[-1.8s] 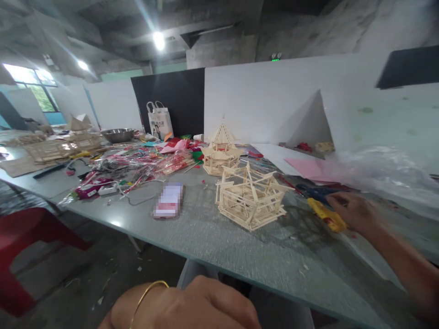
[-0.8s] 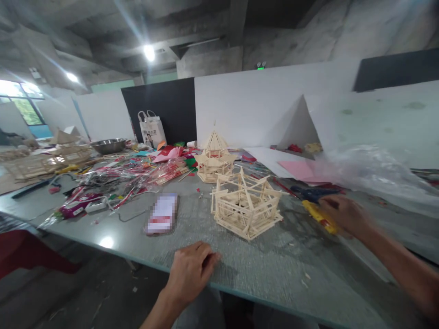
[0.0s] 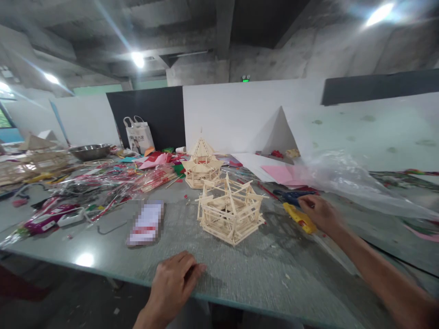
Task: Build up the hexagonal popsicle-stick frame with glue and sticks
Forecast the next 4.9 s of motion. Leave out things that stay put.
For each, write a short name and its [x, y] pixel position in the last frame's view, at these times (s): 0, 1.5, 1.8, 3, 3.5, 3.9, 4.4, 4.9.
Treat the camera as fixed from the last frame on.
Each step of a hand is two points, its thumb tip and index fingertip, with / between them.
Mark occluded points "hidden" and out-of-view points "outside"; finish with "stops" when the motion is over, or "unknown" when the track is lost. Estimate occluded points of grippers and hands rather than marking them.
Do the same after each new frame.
left hand: [200, 264]/[193, 278] [200, 265]/[192, 277] [200, 264]/[192, 277] [199, 262]/[192, 277] [199, 263]/[192, 276] [215, 233]/[217, 223] [234, 218]/[238, 211] [229, 212]/[236, 212]

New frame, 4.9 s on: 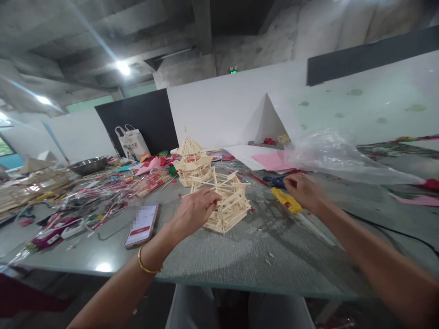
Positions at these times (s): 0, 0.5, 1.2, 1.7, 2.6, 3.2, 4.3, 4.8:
left hand: [213, 203]/[220, 202] [213, 203]/[221, 202] [191, 194]/[194, 191] [182, 189]/[184, 191] [206, 189]/[207, 194] [208, 191]/[218, 192] [196, 192]/[202, 196] [195, 181]/[202, 183]

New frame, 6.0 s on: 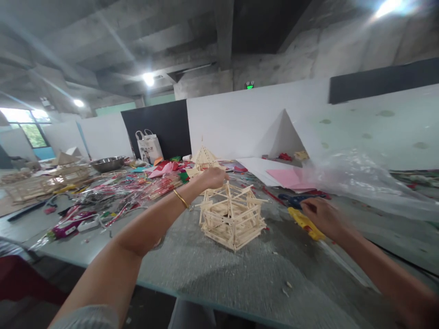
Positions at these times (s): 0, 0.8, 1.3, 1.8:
left hand: [220, 181]/[228, 181] [221, 181]/[230, 181] [189, 159]/[196, 158] [191, 188]/[195, 187]

